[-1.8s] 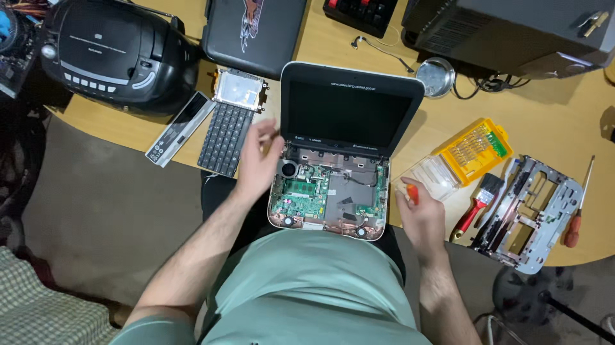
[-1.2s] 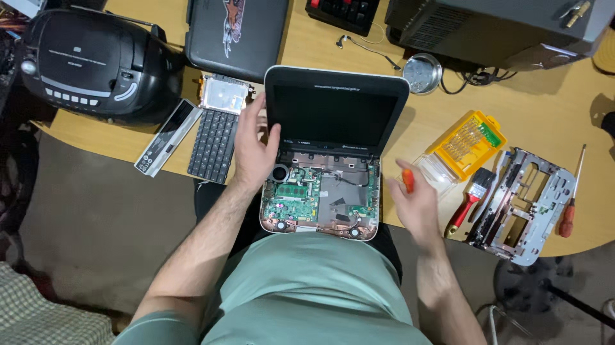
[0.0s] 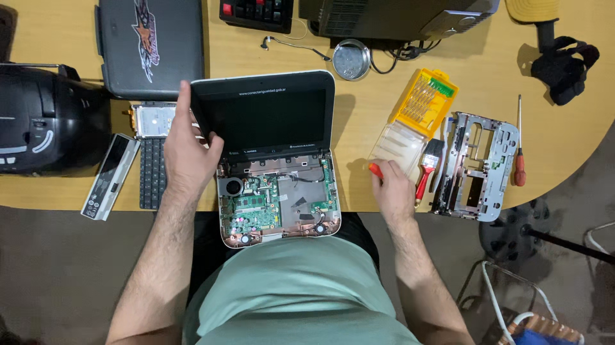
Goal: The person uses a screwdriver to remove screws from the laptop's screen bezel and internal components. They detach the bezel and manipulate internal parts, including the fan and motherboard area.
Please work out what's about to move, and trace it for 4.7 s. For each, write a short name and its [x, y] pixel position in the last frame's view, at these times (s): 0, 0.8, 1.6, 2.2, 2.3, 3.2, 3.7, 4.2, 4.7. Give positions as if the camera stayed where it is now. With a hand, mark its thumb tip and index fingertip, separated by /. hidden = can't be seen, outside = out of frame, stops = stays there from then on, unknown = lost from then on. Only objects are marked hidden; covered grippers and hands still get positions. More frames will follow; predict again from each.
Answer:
red and orange screwdriver: [376, 171] [341, 105] [341, 99] [342, 99] [342, 97] [303, 102] [292, 100] [328, 65] [372, 126]
yellow screwdriver bit case with clear lid: [415, 119] [428, 102] stops
left hand: [210, 137]/[178, 83] [211, 119]/[191, 91] [265, 98]/[246, 82] [260, 95]/[253, 87] [259, 96]/[252, 86] [260, 104]/[250, 87] [258, 100]/[250, 87] [259, 100]/[251, 86] [295, 108]/[282, 85]
right hand: [373, 173]/[372, 167] [327, 98]/[332, 72] [329, 91]/[331, 72] [328, 91]/[331, 74] [327, 90]/[329, 73] [277, 91]/[288, 89] [271, 90]/[279, 87] [297, 69]/[304, 66] [366, 122]/[361, 120]

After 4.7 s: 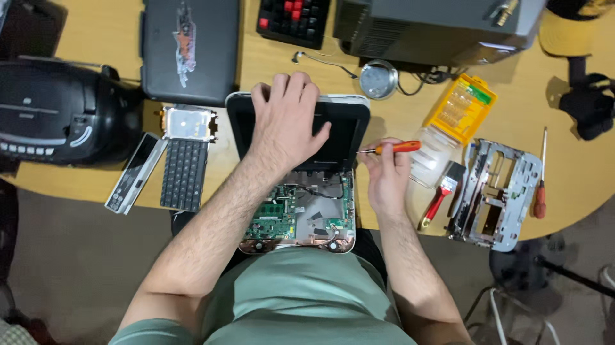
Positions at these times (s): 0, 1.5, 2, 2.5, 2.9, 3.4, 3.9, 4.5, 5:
small white laptop with exposed motherboard: [303, 172] [285, 170] [295, 167] [255, 160] [252, 170] [274, 182] stops
red and orange screwdriver: [396, 148] [375, 145] [369, 161] [342, 170] [322, 180] [347, 207] [400, 214] [343, 207] [349, 210]
left hand: [323, 126]/[313, 104] [217, 146]/[213, 124] [236, 165]/[238, 151] [200, 127]/[208, 111] [232, 109]/[252, 98] [290, 136]/[312, 128] [286, 150]/[305, 152] [294, 159]/[310, 154] [296, 163]/[310, 158]
right hand: [390, 144]/[385, 141] [369, 145]/[366, 148] [350, 162]/[363, 169] [320, 178]/[334, 174] [300, 190]/[315, 190] [327, 211]/[345, 221] [372, 203]/[369, 204] [320, 182]/[323, 193] [322, 187]/[331, 194]

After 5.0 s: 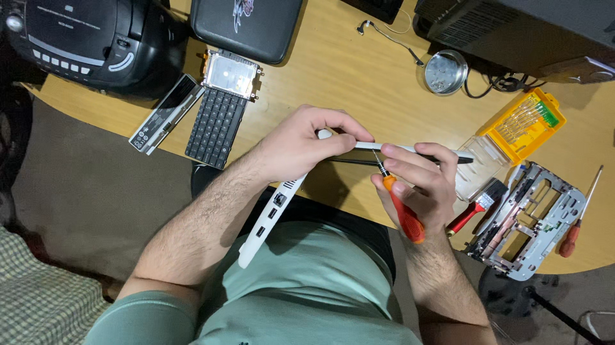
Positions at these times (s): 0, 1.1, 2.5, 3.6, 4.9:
small white laptop with exposed motherboard: [322, 161] [323, 161] [317, 168] [319, 172] [321, 174]
red and orange screwdriver: [402, 207] [395, 193] [415, 178] [427, 171] [409, 211]
left hand: [354, 142]/[371, 140] [356, 137]/[367, 138] [353, 144]/[364, 147] [365, 151]/[358, 155] [362, 155]/[357, 159]
right hand: [372, 175]/[389, 186] [364, 157]/[383, 167] [367, 159]/[398, 164] [379, 167]/[408, 164] [376, 185]/[386, 189]

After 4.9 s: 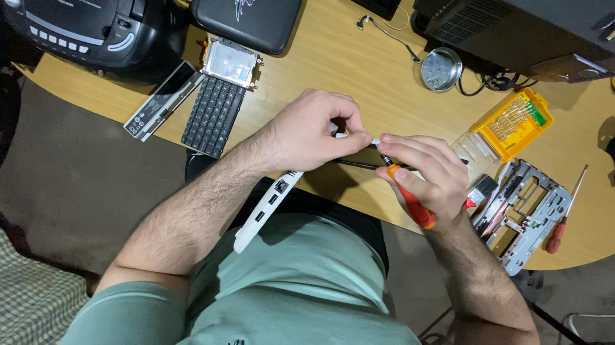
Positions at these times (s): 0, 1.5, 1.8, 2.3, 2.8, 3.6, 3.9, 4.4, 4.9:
red and orange screwdriver: [408, 194] [452, 205] [451, 205] [453, 208] [442, 202] [456, 168] [468, 156] [411, 198] [409, 180]
left hand: [363, 140]/[357, 145] [360, 141]/[353, 143] [360, 140]/[353, 146] [360, 142]/[352, 146] [361, 143]/[354, 147] [360, 142]/[353, 146] [367, 142]/[353, 150] [354, 135]/[358, 146] [352, 133]/[355, 139]
right hand: [376, 169]/[387, 170] [418, 183]/[442, 183] [416, 181]/[440, 183] [417, 187]/[440, 187] [402, 180]/[425, 179] [407, 162]/[436, 157] [417, 160]/[448, 150] [371, 173]/[400, 179] [357, 157]/[387, 157]

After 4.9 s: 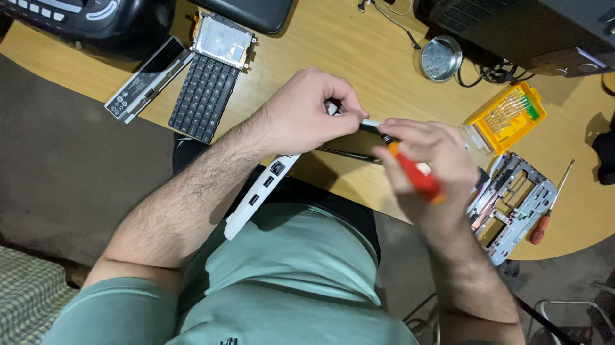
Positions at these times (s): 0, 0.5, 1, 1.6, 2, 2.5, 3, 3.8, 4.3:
red and orange screwdriver: [413, 170] [453, 133] [405, 188] [395, 178] [435, 129] [392, 179] [363, 188] [410, 127] [521, 218]
left hand: [355, 120]/[359, 126] [360, 125]/[364, 133] [353, 121]/[356, 133] [354, 121]/[353, 126] [349, 126]/[352, 133] [349, 113]/[353, 124] [349, 115]/[345, 123] [346, 115]/[342, 124] [352, 116]/[348, 123]
right hand: [360, 145]/[392, 146] [399, 140]/[433, 135] [366, 164]/[397, 167] [360, 149]/[387, 159] [386, 136]/[418, 131] [352, 157]/[385, 166] [334, 159]/[352, 166] [360, 134]/[392, 128] [490, 183]/[512, 195]

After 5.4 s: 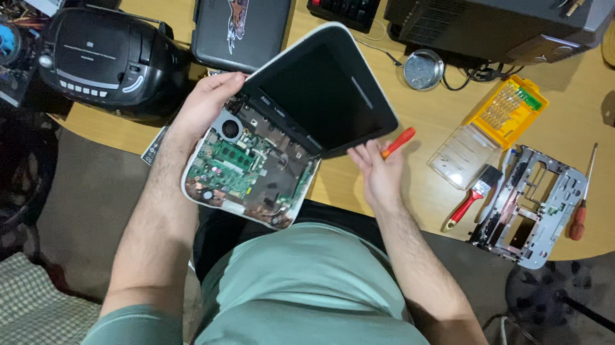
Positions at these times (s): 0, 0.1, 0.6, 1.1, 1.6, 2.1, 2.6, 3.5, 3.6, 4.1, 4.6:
small white laptop with exposed motherboard: [281, 127] [290, 117] [327, 123] [330, 129] [331, 133] [332, 136] [335, 137] [335, 138] [334, 138] [333, 136] [331, 135]
red and orange screwdriver: [397, 144] [405, 133] [433, 110] [424, 123] [420, 129] [425, 129] [423, 129] [382, 141] [375, 137] [363, 129] [345, 116]
left hand: [248, 80]/[257, 77] [251, 79]/[260, 75] [262, 111]/[269, 106] [270, 122]/[267, 108] [284, 140]/[270, 122] [278, 129]/[262, 107] [312, 152]/[312, 126] [316, 133]/[314, 130] [317, 133]/[314, 129] [316, 130]/[313, 130] [312, 127]/[311, 130]
right hand: [371, 142]/[383, 148] [374, 130]/[388, 137] [400, 111]/[416, 117] [392, 125]/[408, 131] [385, 131]/[405, 137] [393, 131]/[412, 134] [392, 130]/[411, 138] [364, 141]/[377, 126] [360, 135]/[381, 122] [345, 128]/[369, 119] [338, 122]/[347, 101]

